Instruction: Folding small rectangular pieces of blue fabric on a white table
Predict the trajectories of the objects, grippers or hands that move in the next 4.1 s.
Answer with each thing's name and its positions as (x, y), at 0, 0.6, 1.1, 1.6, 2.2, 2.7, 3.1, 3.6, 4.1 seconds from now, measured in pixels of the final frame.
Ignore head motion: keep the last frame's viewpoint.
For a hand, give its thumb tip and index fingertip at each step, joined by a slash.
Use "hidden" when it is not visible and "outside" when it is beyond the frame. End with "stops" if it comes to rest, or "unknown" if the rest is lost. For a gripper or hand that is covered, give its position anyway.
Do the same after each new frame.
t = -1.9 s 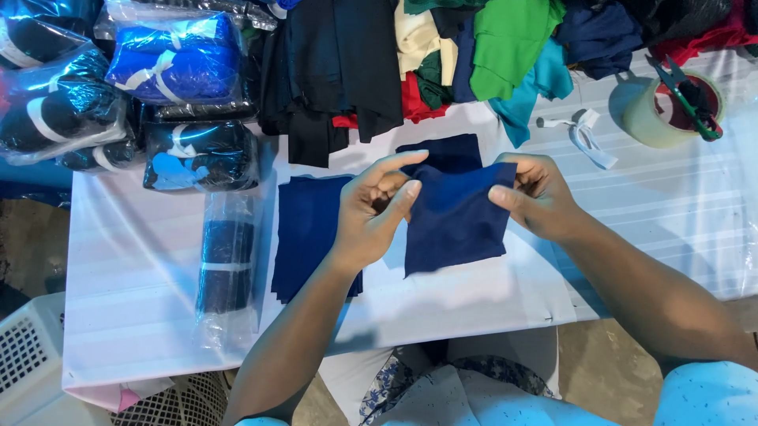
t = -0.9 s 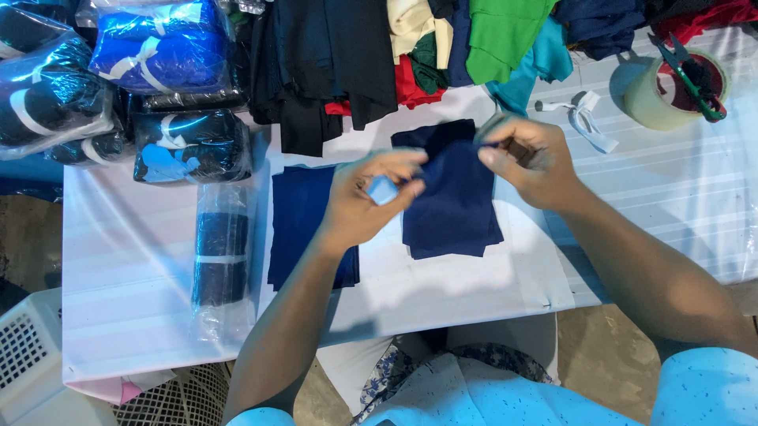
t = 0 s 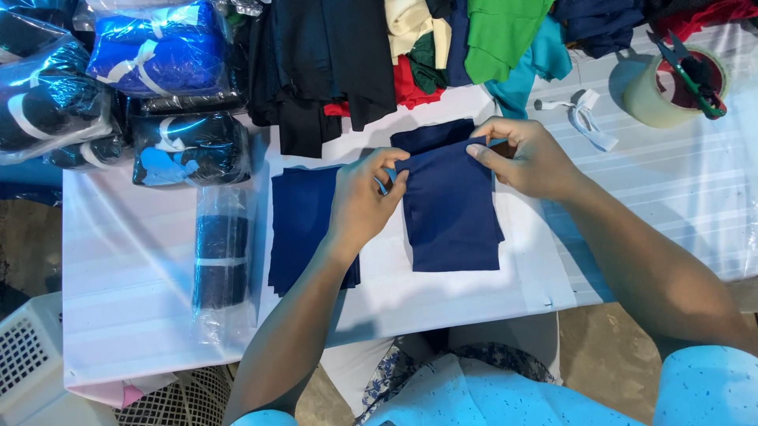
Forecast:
navy blue fabric piece: (450, 207) (447, 198) (446, 194) (447, 192) (447, 189) (446, 191) (444, 192) (442, 187) (440, 186)
left hand: (402, 173)/(406, 154) (398, 154)/(404, 144) (392, 147)/(389, 132) (397, 148)/(393, 134) (395, 144)/(387, 128) (431, 193)/(437, 169) (428, 236)/(436, 177) (422, 222)/(434, 178) (419, 214)/(432, 179)
right hand: (477, 147)/(467, 148) (472, 134)/(468, 134) (474, 127)/(470, 130) (476, 125)/(472, 127) (473, 120)/(470, 115) (445, 172)/(447, 169) (451, 231)/(442, 195) (440, 242)/(441, 231) (436, 236)/(442, 229)

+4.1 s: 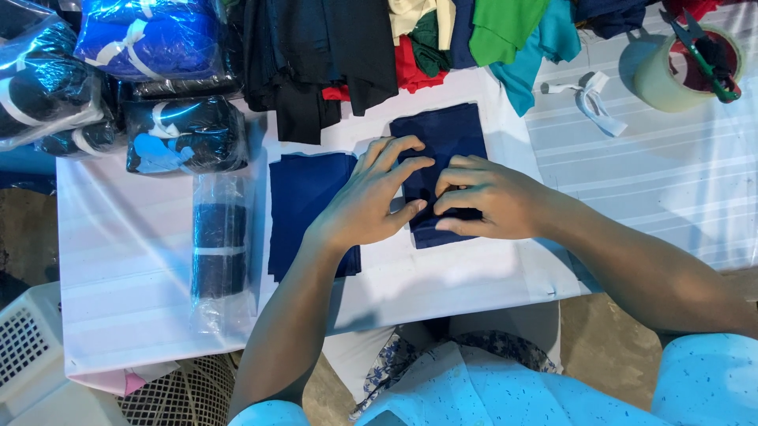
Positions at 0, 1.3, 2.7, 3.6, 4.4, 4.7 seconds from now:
left hand: (421, 201)/(435, 165) (410, 189)/(431, 164) (433, 223)/(435, 160) (444, 202)/(426, 127) (329, 269)/(329, 271) (321, 263)/(325, 268)
right hand: (438, 224)/(444, 217) (443, 212)/(423, 185) (477, 154)/(462, 155) (435, 196)/(428, 132) (441, 177)/(436, 109) (437, 178)/(431, 110)

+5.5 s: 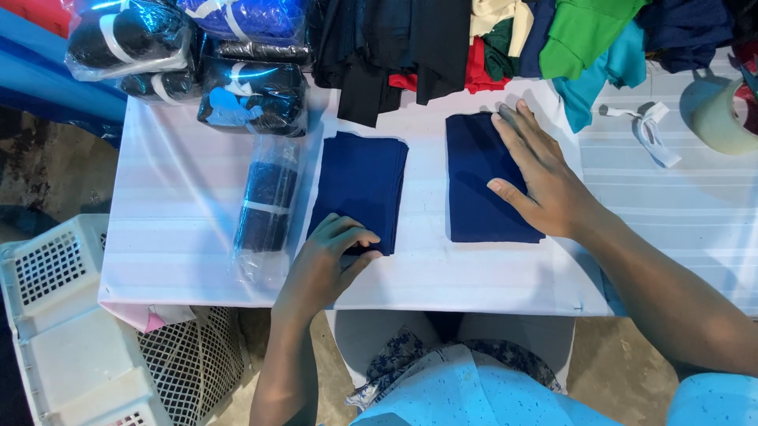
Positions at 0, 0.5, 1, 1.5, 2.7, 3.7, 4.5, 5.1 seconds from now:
navy blue fabric piece: (360, 193) (360, 190) (483, 236) (495, 181) (488, 177) (492, 159) (492, 165) (493, 168)
left hand: (373, 249)/(379, 241) (355, 221)/(361, 223) (490, 166)/(497, 185) (521, 168)/(524, 157) (468, 138)/(469, 153) (458, 173)/(465, 169) (458, 211)/(467, 206) (455, 219)/(464, 216)
right hand: (488, 178)/(491, 116) (489, 179)/(488, 119) (490, 252)/(484, 221) (501, 200)/(514, 158) (549, 135)/(542, 136) (529, 151)/(534, 163) (531, 195)/(542, 201) (531, 210)/(531, 217)

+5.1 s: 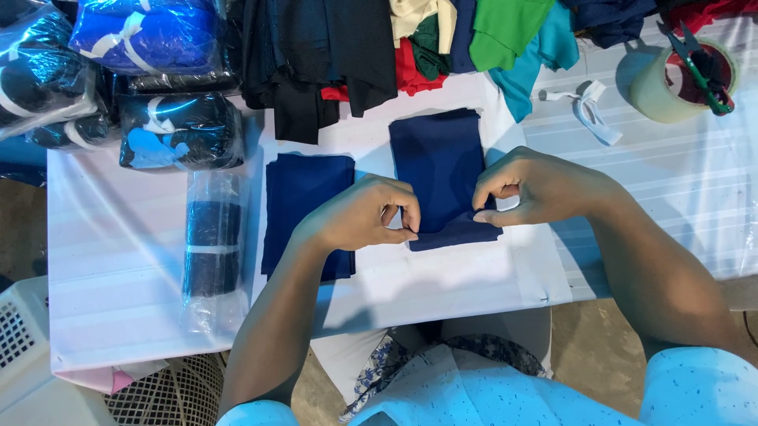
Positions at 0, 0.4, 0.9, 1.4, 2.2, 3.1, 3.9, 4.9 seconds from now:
navy blue fabric piece: (303, 208) (303, 208) (303, 208) (303, 208) (303, 208) (303, 208) (303, 208) (326, 240)
left hand: (408, 234)/(416, 231) (411, 241)/(418, 238) (424, 220)/(431, 221) (417, 175)/(421, 150) (434, 204)/(415, 132) (442, 221)/(419, 132) (343, 270)/(337, 250) (297, 228)/(321, 245)
right hand: (482, 215)/(483, 222) (483, 224)/(488, 228) (477, 213)/(515, 226) (467, 156)/(457, 147) (452, 205)/(456, 184) (455, 175)/(447, 171) (427, 233)/(409, 169) (429, 225)/(407, 175)

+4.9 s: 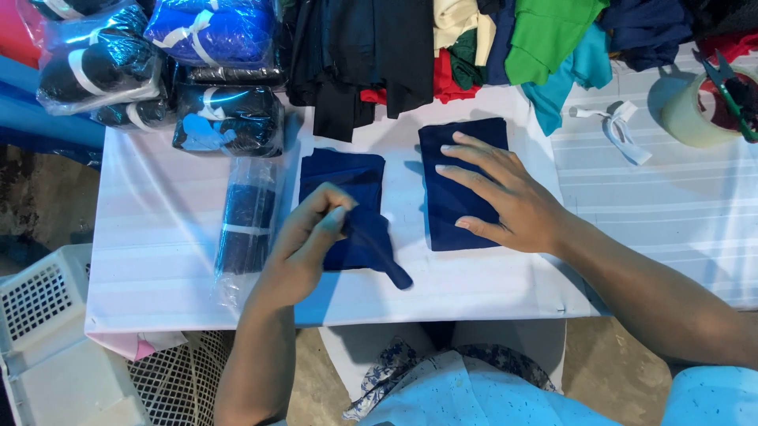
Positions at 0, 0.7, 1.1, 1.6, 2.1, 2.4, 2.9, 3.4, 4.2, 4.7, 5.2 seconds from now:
navy blue fabric piece: (359, 222) (451, 197) (422, 241) (451, 167) (486, 174) (502, 234) (489, 223) (501, 305) (476, 245) (474, 230) (498, 260)
left hand: (333, 208)/(353, 226) (442, 163)/(452, 144) (414, 183)/(434, 167) (428, 180)/(436, 172) (493, 231)/(498, 225) (472, 231)/(491, 197) (449, 201)/(454, 203) (467, 306)/(472, 303) (435, 191)/(439, 188) (441, 184)/(442, 184) (458, 228)/(464, 232)
right hand: (454, 222)/(436, 172) (481, 207)/(496, 197) (485, 271)/(485, 259) (519, 147)/(519, 137) (525, 163)/(523, 166) (523, 202)/(519, 209) (513, 186)/(508, 191) (555, 294)/(548, 294) (504, 187)/(495, 184) (500, 179)/(496, 166) (509, 215)/(496, 206)

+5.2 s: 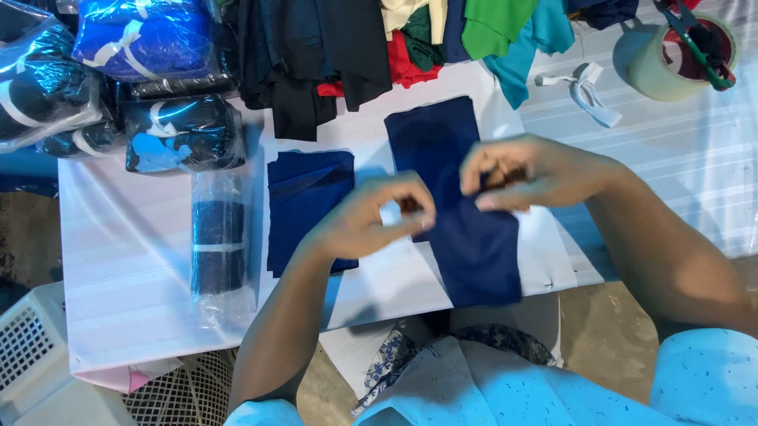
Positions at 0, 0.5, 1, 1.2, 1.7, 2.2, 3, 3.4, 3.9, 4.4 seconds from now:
navy blue fabric piece: (476, 246) (453, 201) (446, 183) (444, 176) (447, 170) (440, 161) stops
left hand: (430, 219)/(437, 222) (403, 151)/(404, 154) (396, 135)/(394, 140) (392, 128)/(389, 127) (404, 138)/(403, 123) (452, 219)/(450, 208) (445, 199)/(439, 205) (449, 202)/(443, 202) (443, 195)/(445, 204) (428, 175)/(445, 157)
right hand: (481, 199)/(468, 190) (465, 139)/(460, 124) (466, 124)/(464, 97) (462, 114)/(467, 88) (464, 110)/(473, 85) (494, 163)/(466, 160) (505, 174)/(461, 167) (503, 177)/(460, 172) (479, 214)/(498, 202) (463, 180)/(478, 186)

